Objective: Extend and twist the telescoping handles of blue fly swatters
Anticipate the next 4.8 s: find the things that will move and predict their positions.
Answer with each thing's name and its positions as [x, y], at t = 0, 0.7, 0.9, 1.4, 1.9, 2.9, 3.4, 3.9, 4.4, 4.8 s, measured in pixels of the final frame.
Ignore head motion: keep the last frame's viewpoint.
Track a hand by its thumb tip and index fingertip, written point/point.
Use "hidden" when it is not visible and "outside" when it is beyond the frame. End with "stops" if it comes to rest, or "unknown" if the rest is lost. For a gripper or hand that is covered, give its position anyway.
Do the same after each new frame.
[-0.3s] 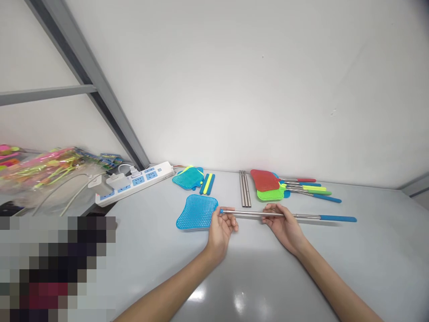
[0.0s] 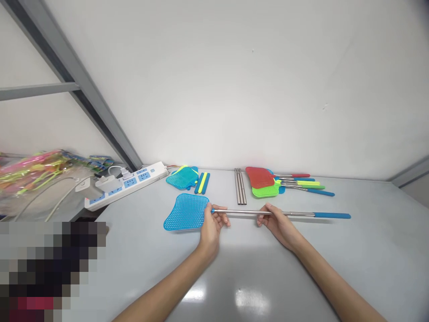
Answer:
blue fly swatter with metal shaft and blue grip: [253, 212] [264, 220] [265, 220] [266, 221] [265, 222] [262, 219] [268, 219] [268, 223] [271, 226] [272, 227]
left hand: [211, 203]/[226, 210] [220, 208]/[234, 214] [221, 209]/[235, 215] [220, 210]/[234, 215] [222, 210]/[234, 216] [243, 229]/[250, 217] [237, 227]/[230, 235] [239, 232]/[236, 243] [242, 235]/[238, 247] [242, 237]/[239, 248]
right hand: [270, 204]/[265, 217] [267, 214]/[265, 236] [267, 215]/[265, 236] [266, 215]/[265, 238] [265, 216]/[263, 240] [266, 213]/[271, 233] [271, 212]/[277, 231] [267, 215]/[271, 234] [264, 217]/[267, 239] [263, 218]/[264, 242]

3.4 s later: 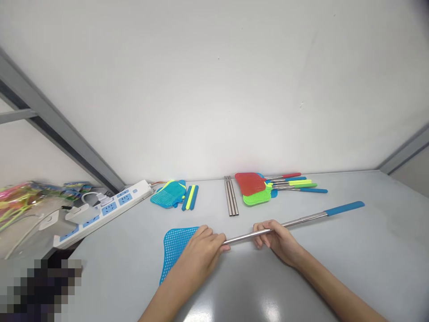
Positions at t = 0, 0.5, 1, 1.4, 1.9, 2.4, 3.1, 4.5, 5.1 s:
blue fly swatter with metal shaft and blue grip: [260, 233] [261, 237] [265, 240] [266, 241] [274, 239] [275, 241] [268, 234] [276, 223] [277, 223]
left hand: [227, 247]/[221, 257] [231, 252]/[229, 266] [234, 256]/[231, 270] [234, 258]/[233, 271] [243, 264]/[249, 273] [243, 260]/[245, 269] [239, 254]/[240, 256] [208, 218]/[207, 217] [210, 223]/[204, 232]
right hand: [263, 224]/[271, 246] [260, 226]/[265, 249] [257, 230]/[262, 255] [256, 232]/[259, 260] [248, 238]/[248, 269] [243, 249]/[250, 266] [248, 234]/[260, 250] [271, 209]/[276, 230] [268, 215]/[280, 236]

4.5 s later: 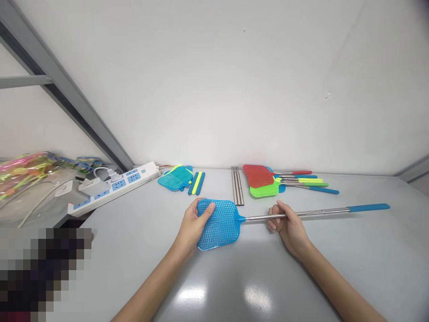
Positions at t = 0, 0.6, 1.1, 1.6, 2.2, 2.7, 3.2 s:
left hand: [215, 203]/[213, 203] [216, 208]/[209, 217] [215, 209]/[208, 218] [217, 211]/[210, 220] [219, 213]/[215, 220] [219, 210]/[216, 213] [212, 205]/[207, 203]
right hand: [279, 202]/[283, 223] [275, 208]/[286, 229] [273, 208]/[285, 230] [272, 210]/[283, 232] [270, 210]/[280, 234] [270, 209]/[278, 233] [270, 208]/[275, 231]

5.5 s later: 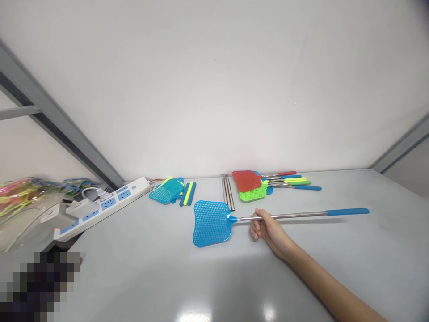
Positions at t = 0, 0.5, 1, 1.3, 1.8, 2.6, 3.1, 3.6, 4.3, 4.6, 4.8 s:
blue fly swatter with metal shaft and blue grip: [272, 217] [272, 217] [271, 217] [272, 218] [268, 221] [263, 220] [264, 222] [262, 225] stops
right hand: [256, 209]/[262, 228] [256, 209]/[261, 227] [257, 209]/[262, 226] [254, 209]/[261, 228] [252, 212]/[256, 231] [259, 211]/[265, 236] [257, 217]/[263, 237] [255, 219]/[259, 240] [253, 219]/[254, 243] stops

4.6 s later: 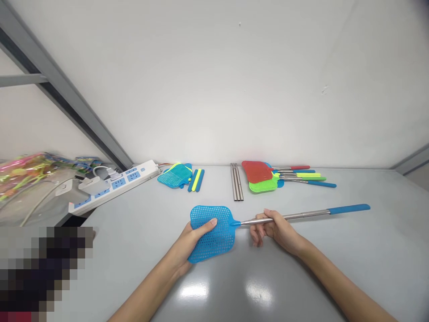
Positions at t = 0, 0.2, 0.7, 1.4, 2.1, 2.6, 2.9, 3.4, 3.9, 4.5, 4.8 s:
blue fly swatter with metal shaft and blue grip: [275, 218] [274, 218] [275, 219] [269, 213] [259, 206] [259, 204] [259, 205] [262, 207] [267, 216] stops
left hand: [217, 221]/[221, 217] [217, 220]/[221, 217] [221, 220]/[224, 218] [215, 215]/[219, 211] [210, 212]/[213, 209] [209, 212]/[212, 209] [209, 212]/[213, 209] [211, 214]/[215, 212] [221, 221]/[221, 217] [218, 220]/[218, 216] [217, 219]/[217, 215]
right hand: [263, 210]/[265, 235] [264, 210]/[264, 235] [263, 211]/[262, 237] [264, 204]/[259, 219] [284, 191]/[279, 196] [298, 186]/[290, 190] [302, 186]/[291, 189] [333, 194]/[323, 184] [332, 198]/[334, 205] stops

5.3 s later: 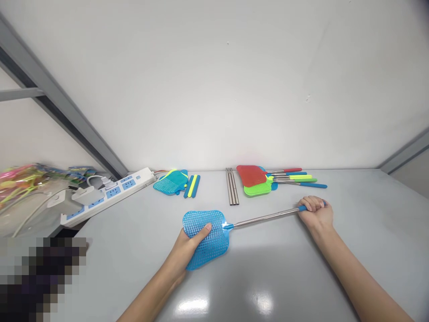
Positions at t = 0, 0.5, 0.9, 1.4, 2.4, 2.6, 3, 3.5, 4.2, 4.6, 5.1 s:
blue fly swatter with metal shaft and blue grip: [258, 219] [256, 219] [256, 219] [256, 218] [253, 212] [256, 210] [258, 203] [259, 201] [257, 203] stops
left hand: [212, 223]/[212, 220] [211, 224]/[213, 221] [210, 223]/[212, 220] [207, 221]/[212, 219] [191, 215]/[193, 206] [192, 216]/[192, 206] [188, 210]/[190, 196] [190, 210]/[188, 200] [191, 212]/[186, 214] [191, 212]/[187, 211] [193, 212]/[190, 211]

